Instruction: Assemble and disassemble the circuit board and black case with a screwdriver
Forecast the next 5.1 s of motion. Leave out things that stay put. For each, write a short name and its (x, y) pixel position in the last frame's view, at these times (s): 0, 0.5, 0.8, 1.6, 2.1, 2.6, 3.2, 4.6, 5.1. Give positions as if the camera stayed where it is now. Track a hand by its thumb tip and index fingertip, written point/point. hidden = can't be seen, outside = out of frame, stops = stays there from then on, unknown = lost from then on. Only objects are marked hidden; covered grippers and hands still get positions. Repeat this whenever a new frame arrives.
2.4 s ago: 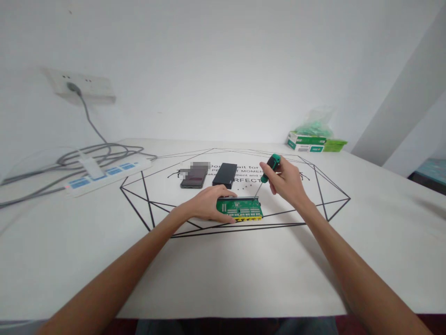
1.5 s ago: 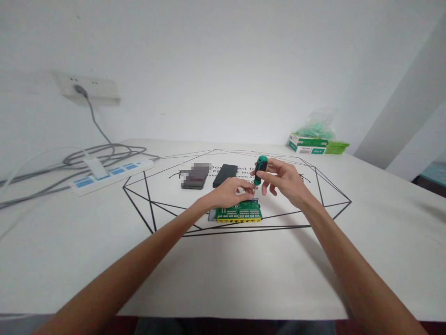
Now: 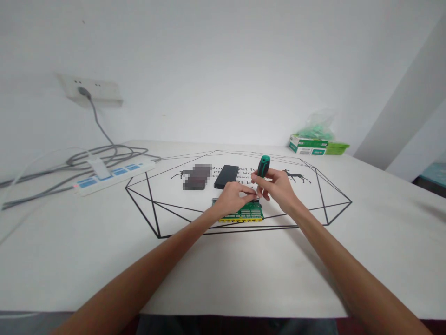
green and black screwdriver: (261, 173) (261, 173) (261, 173) (263, 173) (262, 173) (262, 172) (261, 172) (272, 166) (269, 170)
left hand: (256, 196)/(260, 200) (257, 197)/(261, 200) (257, 197)/(261, 202) (256, 197)/(260, 200) (257, 197)/(259, 200) (258, 197)/(259, 199) (255, 198)/(259, 201) (240, 188)/(245, 187) (225, 189)/(229, 190)
right hand: (251, 176)/(253, 179) (251, 175)/(253, 178) (251, 175)/(253, 178) (251, 175)/(253, 178) (250, 176)/(252, 178) (250, 175)/(253, 180) (250, 174)/(253, 182) (263, 163)/(262, 173) (258, 167)/(259, 178)

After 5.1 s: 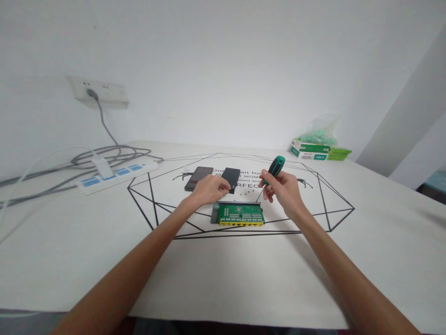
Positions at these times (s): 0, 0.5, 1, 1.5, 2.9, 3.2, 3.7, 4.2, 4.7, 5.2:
green and black screwdriver: (272, 174) (265, 177) (255, 184) (253, 183) (249, 181) (251, 180) (252, 184) stops
left hand: (227, 192)/(231, 193) (231, 209)/(229, 207) (231, 209)/(230, 208) (241, 208)/(244, 208) (248, 214)/(244, 213) stops
right hand: (261, 171)/(262, 182) (255, 176)/(262, 192) (244, 186)/(250, 196) (242, 190)/(247, 198) (243, 190)/(254, 196) (245, 190)/(251, 196) (240, 196)/(241, 196) (238, 196)/(239, 197) (240, 194)/(239, 197) (239, 193)/(247, 200)

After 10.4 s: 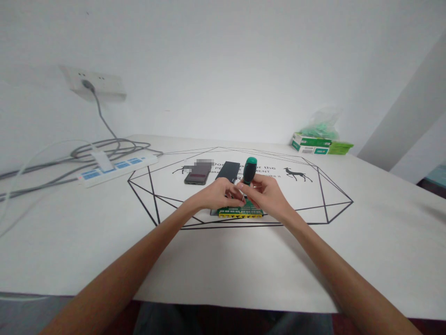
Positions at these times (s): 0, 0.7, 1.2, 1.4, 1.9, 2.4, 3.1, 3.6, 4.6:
green and black screwdriver: (248, 175) (255, 174) (253, 175) (254, 174) (270, 165) (263, 169) (260, 170) (257, 173) (253, 175)
green circuit board with yellow ports: (239, 207) (239, 207) (239, 207) (239, 207) (239, 207) (239, 207) (257, 217) (262, 219) (262, 219)
left hand: (244, 206)/(243, 208) (240, 204)/(243, 201) (238, 209)/(242, 209) (239, 210)/(242, 209) (234, 190)/(234, 191) (224, 191)/(224, 192) (240, 206)/(239, 207) (246, 207)/(244, 210) (250, 205)/(254, 207)
right hand: (239, 186)/(243, 193) (242, 179)/(250, 189) (240, 181)/(247, 190) (241, 180)/(248, 188) (256, 168)/(260, 178) (250, 173)/(255, 182) (248, 174)/(258, 185) (245, 178)/(254, 187) (242, 184)/(243, 184)

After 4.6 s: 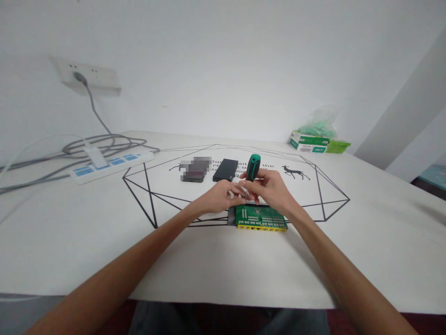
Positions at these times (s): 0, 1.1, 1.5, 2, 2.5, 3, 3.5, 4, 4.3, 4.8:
right hand: (241, 182)/(241, 182) (241, 179)/(243, 185) (243, 175)/(247, 183) (247, 174)/(250, 174) (241, 177)/(246, 171) (241, 178)/(243, 175) stops

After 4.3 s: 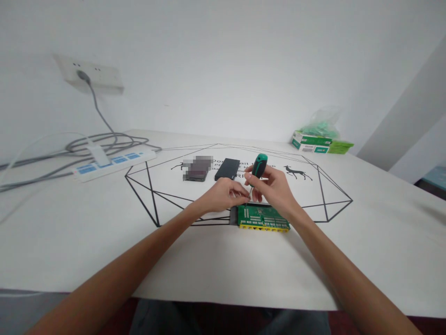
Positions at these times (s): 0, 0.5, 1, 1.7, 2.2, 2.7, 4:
green and black screwdriver: (258, 170) (256, 171) (260, 171) (260, 171) (262, 172) (268, 171) (283, 167)
left hand: (247, 202)/(251, 203) (248, 201)/(253, 203) (250, 201)/(253, 202) (250, 201)/(254, 204) (250, 202)/(253, 205) (251, 198)/(250, 200) (232, 188)/(233, 187)
right hand: (245, 176)/(247, 176) (243, 177)/(246, 175) (245, 176)/(247, 173) (245, 175)/(247, 174) (244, 177)/(246, 176) (251, 168)/(251, 172) (269, 161)/(272, 164)

